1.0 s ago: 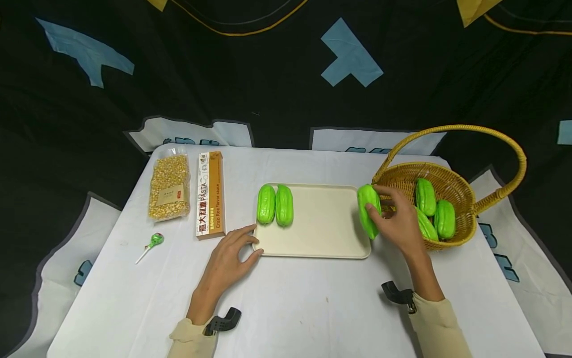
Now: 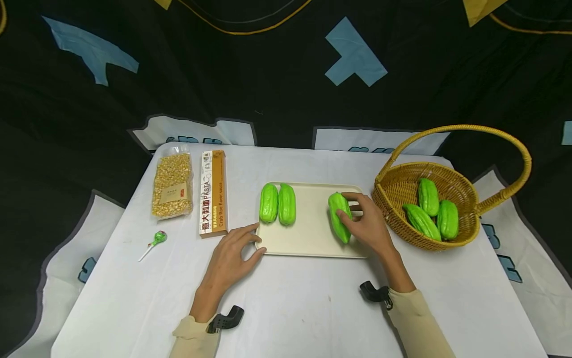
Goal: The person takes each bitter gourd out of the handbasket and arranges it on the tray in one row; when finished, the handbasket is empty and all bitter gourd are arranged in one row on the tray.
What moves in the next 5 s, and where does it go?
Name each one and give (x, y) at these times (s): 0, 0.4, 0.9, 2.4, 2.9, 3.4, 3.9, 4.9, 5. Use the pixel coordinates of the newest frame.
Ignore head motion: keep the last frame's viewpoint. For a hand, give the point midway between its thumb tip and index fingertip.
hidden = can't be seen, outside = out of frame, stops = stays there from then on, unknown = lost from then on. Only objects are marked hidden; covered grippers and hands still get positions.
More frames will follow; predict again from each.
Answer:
green bitter gourd: (340, 218) (327, 215) (316, 210) (303, 205) stops
right hand: (333, 204) (320, 201) (309, 197) (297, 192) (298, 192) (305, 190) (313, 193) (344, 200) (348, 200)

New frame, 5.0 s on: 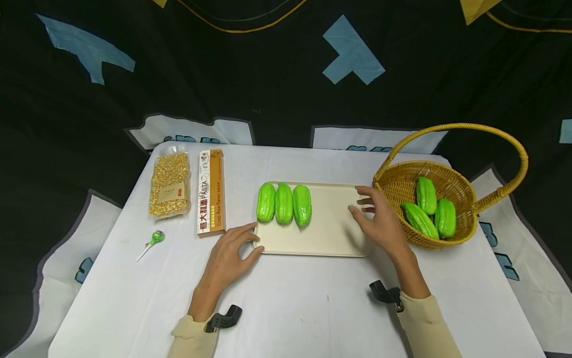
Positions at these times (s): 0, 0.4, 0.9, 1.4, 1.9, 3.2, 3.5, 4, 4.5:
right hand: (346, 199) (360, 200) (376, 204) (397, 205) (409, 206) (406, 214) (406, 215) (409, 213) (414, 209)

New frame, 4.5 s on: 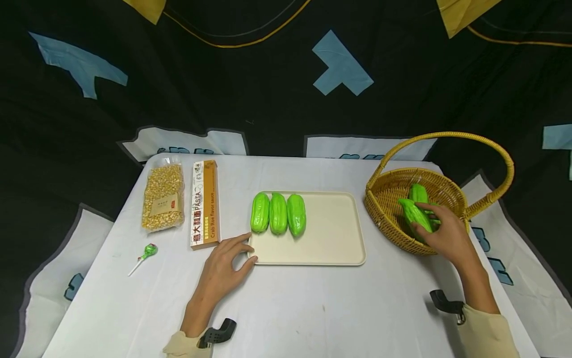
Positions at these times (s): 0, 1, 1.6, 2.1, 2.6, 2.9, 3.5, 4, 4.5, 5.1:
green bitter gourd: (416, 218) (414, 213) (405, 211) (391, 213) (376, 216) (368, 220) (356, 222) (345, 221) (336, 219) (324, 218)
right hand: (407, 215) (407, 207) (398, 205) (385, 208) (370, 214) (362, 215) (350, 216) (339, 214) (330, 212) (316, 209)

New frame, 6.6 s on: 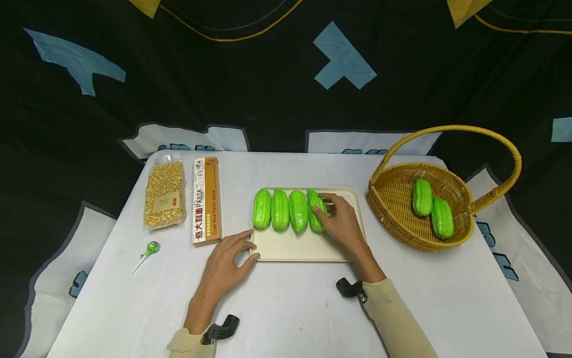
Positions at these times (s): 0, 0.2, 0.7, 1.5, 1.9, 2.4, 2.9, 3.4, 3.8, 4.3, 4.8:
right hand: (309, 201) (310, 201) (320, 200) (354, 198) (373, 196) (389, 197) (401, 195) (410, 190) (413, 188) stops

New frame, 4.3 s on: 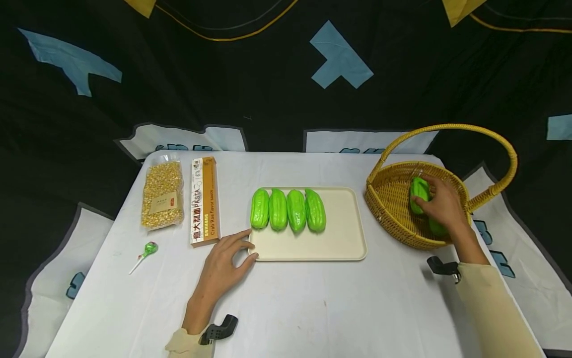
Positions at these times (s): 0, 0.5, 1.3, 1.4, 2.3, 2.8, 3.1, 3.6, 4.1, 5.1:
green bitter gourd: (418, 196) (418, 196) (413, 197) (414, 196) (418, 193) (414, 196) (410, 197) (405, 198) (398, 198) (367, 208)
right hand: (411, 187) (410, 186) (406, 190) (406, 189) (408, 187) (405, 191) (401, 193) (396, 194) (390, 194) (359, 205)

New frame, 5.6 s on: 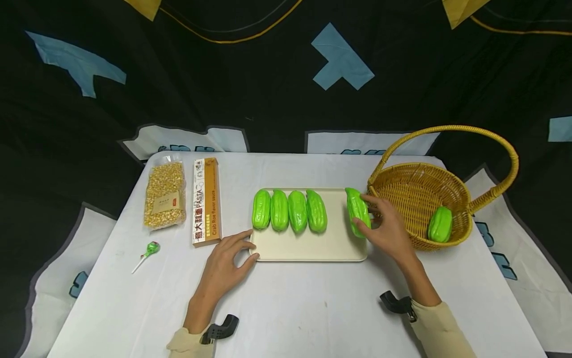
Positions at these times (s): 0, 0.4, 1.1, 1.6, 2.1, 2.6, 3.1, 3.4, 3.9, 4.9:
green bitter gourd: (358, 212) (352, 214) (342, 217) (337, 216) stops
right hand: (351, 208) (344, 209) (334, 211) (329, 210) (328, 208) (329, 208) (338, 208) (347, 206) (367, 204) (398, 204)

